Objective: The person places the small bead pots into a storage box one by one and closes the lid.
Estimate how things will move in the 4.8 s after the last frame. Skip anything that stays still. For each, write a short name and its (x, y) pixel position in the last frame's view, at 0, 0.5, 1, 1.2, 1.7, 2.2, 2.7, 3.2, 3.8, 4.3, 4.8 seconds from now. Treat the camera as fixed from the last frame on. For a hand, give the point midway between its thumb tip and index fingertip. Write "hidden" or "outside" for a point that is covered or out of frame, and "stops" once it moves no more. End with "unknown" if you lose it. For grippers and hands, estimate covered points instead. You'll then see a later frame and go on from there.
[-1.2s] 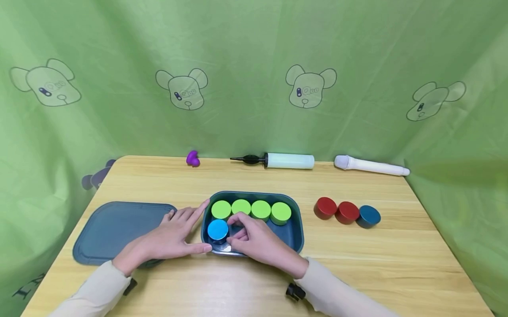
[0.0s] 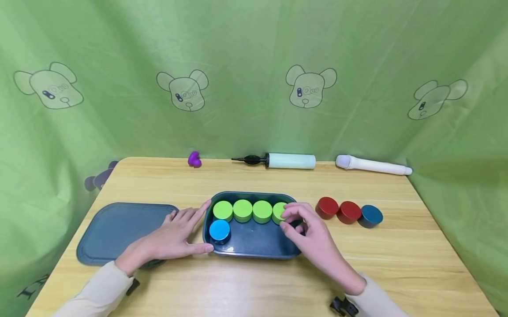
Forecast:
blue bead pot: (371, 217) (371, 217) (371, 217) (371, 217) (372, 215) (373, 217) (381, 212) (368, 214) (344, 214) (302, 217) (268, 224)
right hand: (294, 220) (329, 213) (360, 213) (370, 212) (376, 216) (380, 216) (387, 211) (377, 214) (352, 215) (310, 220) (277, 226)

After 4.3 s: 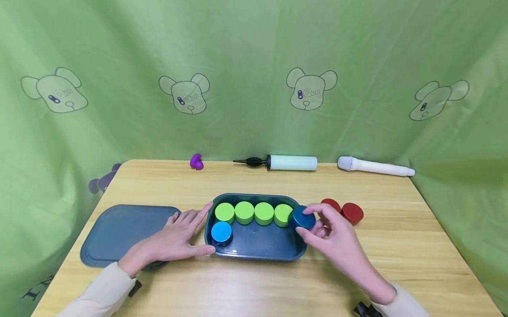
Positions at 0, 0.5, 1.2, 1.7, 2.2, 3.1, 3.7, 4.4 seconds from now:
blue bead pot: (303, 218) (269, 226) (248, 234) (244, 233) stops
right hand: (312, 221) (279, 228) (260, 235) (259, 237) (260, 233) (344, 208) (361, 214) (365, 207)

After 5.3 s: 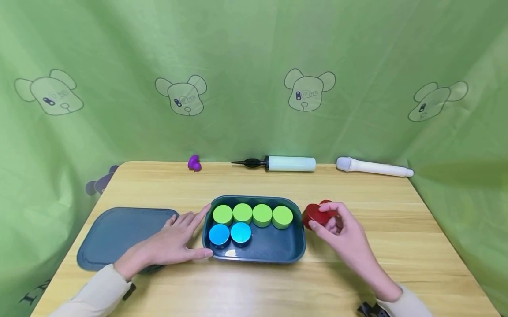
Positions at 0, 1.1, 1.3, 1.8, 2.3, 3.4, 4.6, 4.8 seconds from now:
red bead pot: (316, 217) (268, 234) (265, 234) stops
right hand: (326, 217) (278, 235) (276, 236) (274, 238) (279, 238) (329, 210) (336, 209) (336, 208)

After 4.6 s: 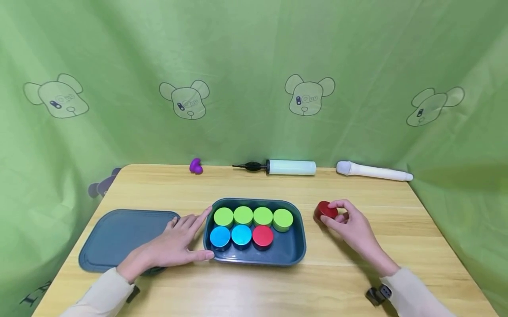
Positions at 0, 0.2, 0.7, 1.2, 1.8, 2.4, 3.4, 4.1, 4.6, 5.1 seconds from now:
red bead pot: (326, 212) (324, 212) (314, 218) (295, 230) (288, 239) stops
right hand: (336, 212) (336, 211) (327, 219) (307, 232) (298, 240) (296, 243) (302, 228) stops

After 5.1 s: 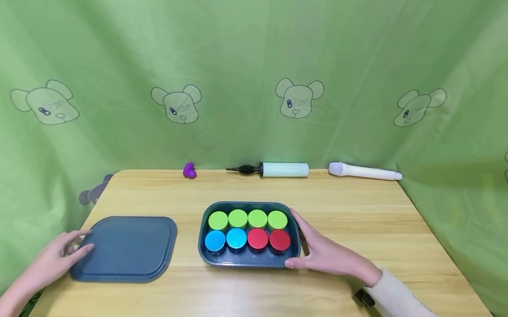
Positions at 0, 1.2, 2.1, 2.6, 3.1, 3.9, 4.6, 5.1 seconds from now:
dark blue box lid: (124, 249) (128, 240) (129, 235) (144, 224) (170, 217) (213, 214) (245, 212) (253, 208)
left hand: (107, 236) (100, 236) (100, 231) (115, 219) (139, 210) (180, 204) (209, 202) (216, 207)

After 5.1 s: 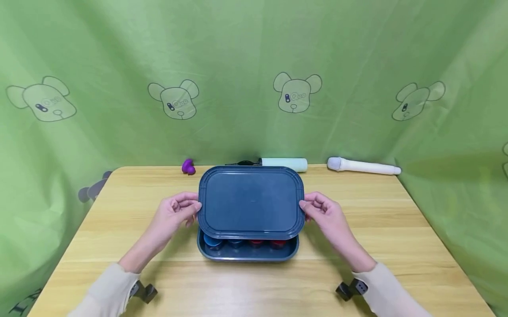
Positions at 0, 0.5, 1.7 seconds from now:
dark blue box lid: (251, 203) (255, 193) (247, 226)
left hand: (215, 202) (213, 196) (222, 218)
right hand: (311, 200) (317, 199) (299, 215)

